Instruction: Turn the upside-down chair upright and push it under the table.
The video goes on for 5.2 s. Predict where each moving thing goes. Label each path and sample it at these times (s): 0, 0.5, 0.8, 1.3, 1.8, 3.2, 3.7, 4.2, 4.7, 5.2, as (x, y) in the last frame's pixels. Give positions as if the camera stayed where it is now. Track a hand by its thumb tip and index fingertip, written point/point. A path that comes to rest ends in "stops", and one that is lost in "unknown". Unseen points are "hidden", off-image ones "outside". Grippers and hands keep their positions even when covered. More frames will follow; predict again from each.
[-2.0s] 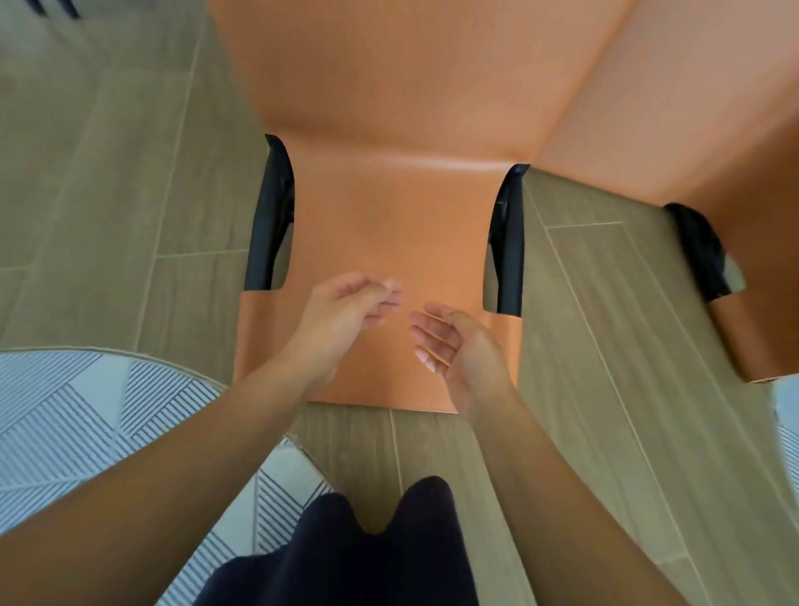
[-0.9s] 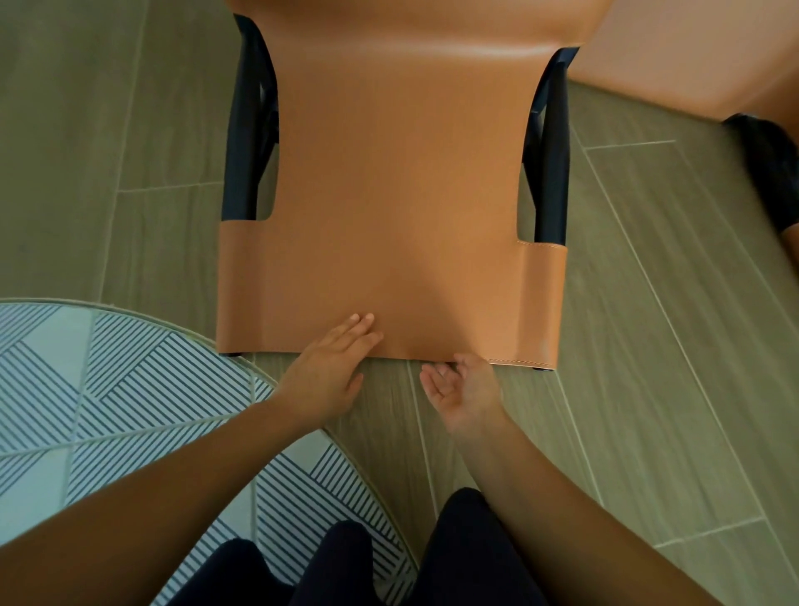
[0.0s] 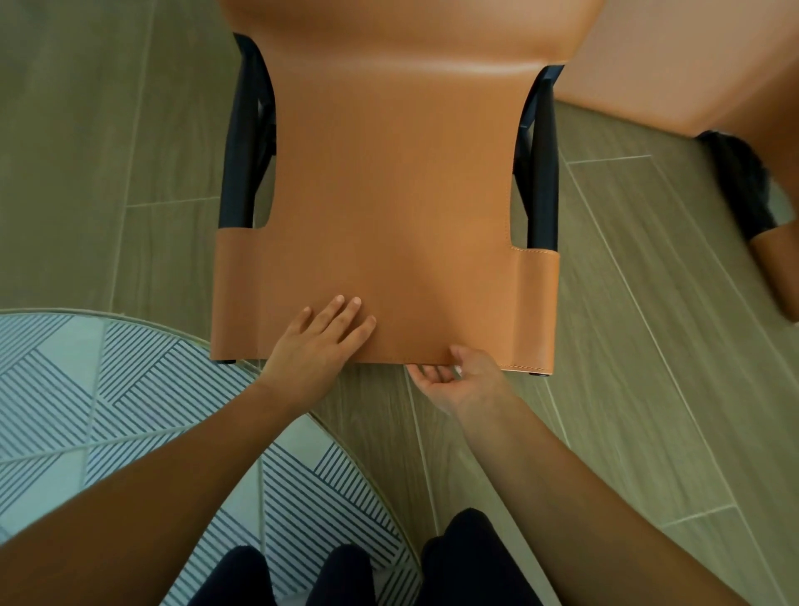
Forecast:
orange leather chair with black legs: (399, 119) (402, 81) outside outside outside outside outside outside outside outside
left hand: (337, 351)/(367, 307) (291, 310)/(366, 243) (196, 80)/outside unknown
right hand: (440, 345)/(433, 347) (474, 312)/(466, 306) (593, 74)/(598, 23) unknown

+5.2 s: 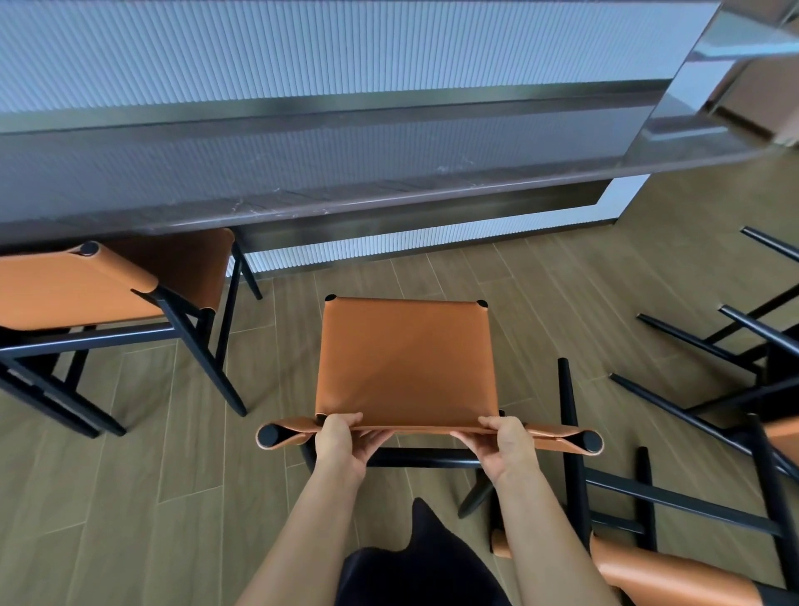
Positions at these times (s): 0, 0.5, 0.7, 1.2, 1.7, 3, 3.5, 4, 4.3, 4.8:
orange leather chair with black legs: (407, 394) (409, 354) (414, 338) (418, 298) (396, 265) (317, 262) (314, 268) (311, 262) stops
left hand: (365, 419)/(361, 410) (371, 329)/(367, 323) (374, 291)/(370, 288) (376, 232)/(379, 234) (341, 189)/(341, 182) (264, 227)/(256, 227) (260, 232)/(258, 228) (255, 222)/(260, 230) (265, 224)/(274, 224) (285, 243)/(300, 244)
right hand: (476, 427)/(482, 412) (475, 341)/(480, 328) (473, 306)/(478, 295) (469, 243)/(470, 236) (437, 188)/(439, 187) (345, 208)/(349, 208) (343, 213)/(347, 223) (362, 212)/(357, 212) (382, 218)/(374, 218) (407, 259)/(393, 255)

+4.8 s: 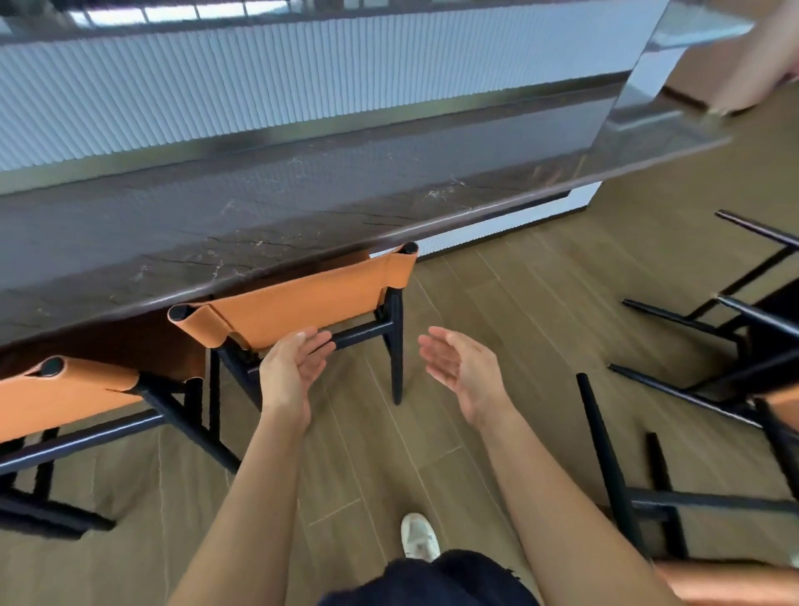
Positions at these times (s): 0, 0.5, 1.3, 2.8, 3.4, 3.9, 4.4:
left hand: (303, 336)/(317, 330) (345, 401)/(368, 396) outside unknown
right hand: (447, 335)/(429, 332) (490, 495)/(465, 478) outside unknown

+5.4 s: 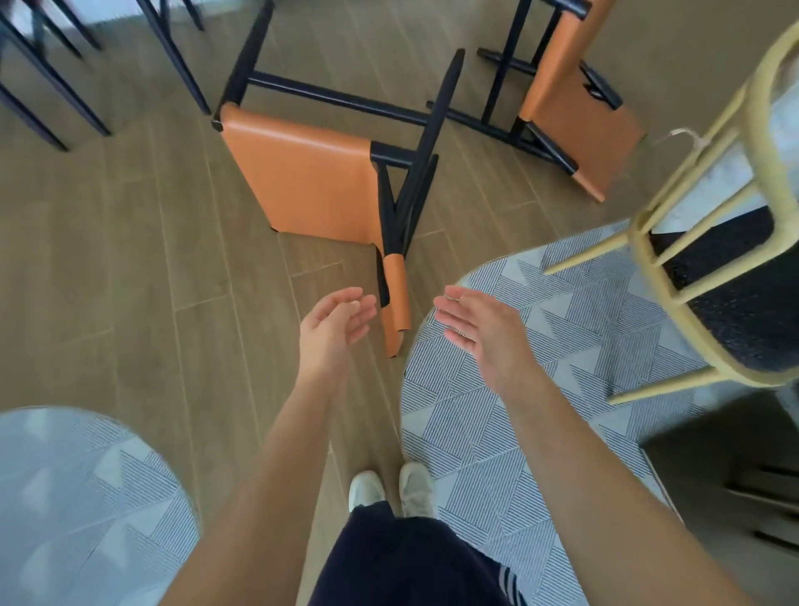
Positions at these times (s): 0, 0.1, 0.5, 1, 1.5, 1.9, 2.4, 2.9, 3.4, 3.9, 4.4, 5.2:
orange leather chair with black legs: (350, 181) (350, 181) (350, 181) (350, 181) (360, 189) (354, 183) (352, 177) (351, 139) (365, 103) (374, 68) (381, 52) (392, 35)
left hand: (355, 306)/(363, 292) (357, 318)/(364, 305) (360, 338)/(364, 329) (380, 351)/(389, 337) (403, 345)/(397, 325) (398, 331)/(397, 320) (386, 323)/(389, 315) (377, 255)/(385, 252) (400, 152)/(405, 161) (417, 53)/(426, 56) outside outside
right hand: (459, 301)/(445, 290) (443, 315)/(437, 303) (426, 338)/(421, 333) (408, 346)/(408, 330) (394, 338)/(395, 322) (396, 327)/(394, 317) (385, 317)/(381, 308) (388, 240)/(383, 232) (414, 130)/(404, 125) (438, 14)/(432, 9) outside outside

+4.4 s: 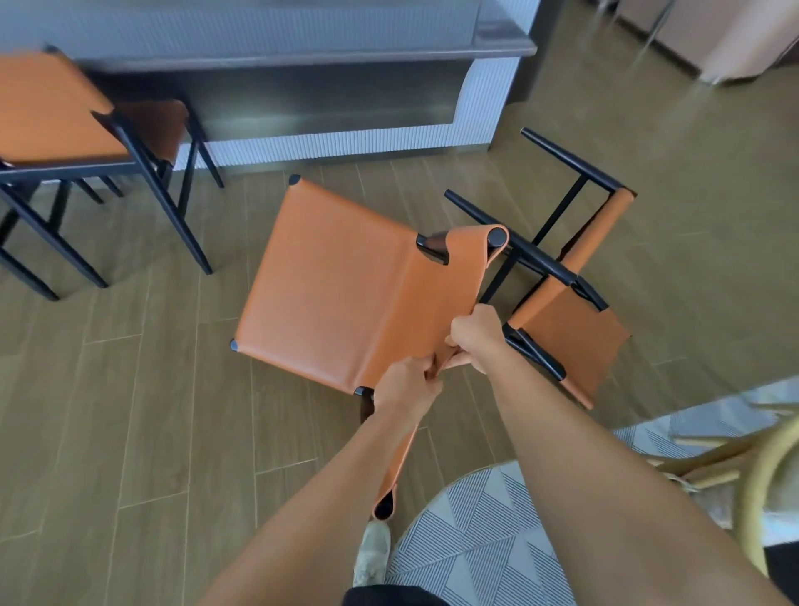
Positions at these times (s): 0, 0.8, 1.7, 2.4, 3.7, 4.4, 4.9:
orange leather chair with black legs: (375, 306) (386, 288) (377, 285) (392, 307) (392, 315) (392, 312) (381, 283)
left hand: (431, 379)/(438, 372) (447, 332)/(445, 286) (401, 238)/(418, 234) (424, 298)/(437, 296) (407, 304)/(399, 328) (403, 299)/(396, 299) (378, 223)/(367, 220)
right hand: (456, 342)/(448, 322) (463, 283)/(453, 272) (450, 230)/(445, 219) (468, 289)/(467, 279) (479, 282)/(477, 294) (468, 281)/(468, 276) (440, 211)/(440, 202)

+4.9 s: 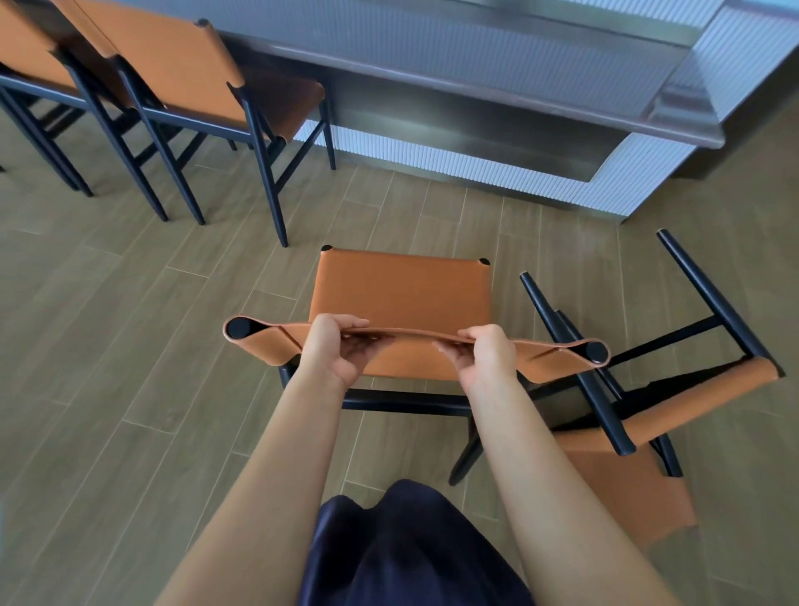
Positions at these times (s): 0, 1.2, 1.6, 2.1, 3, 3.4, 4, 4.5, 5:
orange leather chair with black legs: (406, 344) (411, 202) (411, 182) (417, 141) (387, 34) (372, 60) (364, 59) (363, 71) (363, 64)
left hand: (369, 327)/(368, 313) (386, 137)/(388, 128) (388, 112)/(392, 107) (388, 80)/(394, 74) (360, 9)/outside (348, 53)/(346, 44) (340, 52)/(340, 47) (339, 66)/(339, 56) (342, 53)/(340, 56)
right hand: (456, 337)/(461, 326) (460, 152)/(464, 143) (459, 130)/(461, 123) (459, 97)/(458, 93) (415, 23)/(422, 25) (399, 56)/(408, 66) (389, 57)/(399, 62) (385, 72)/(395, 80) (394, 62)/(394, 60)

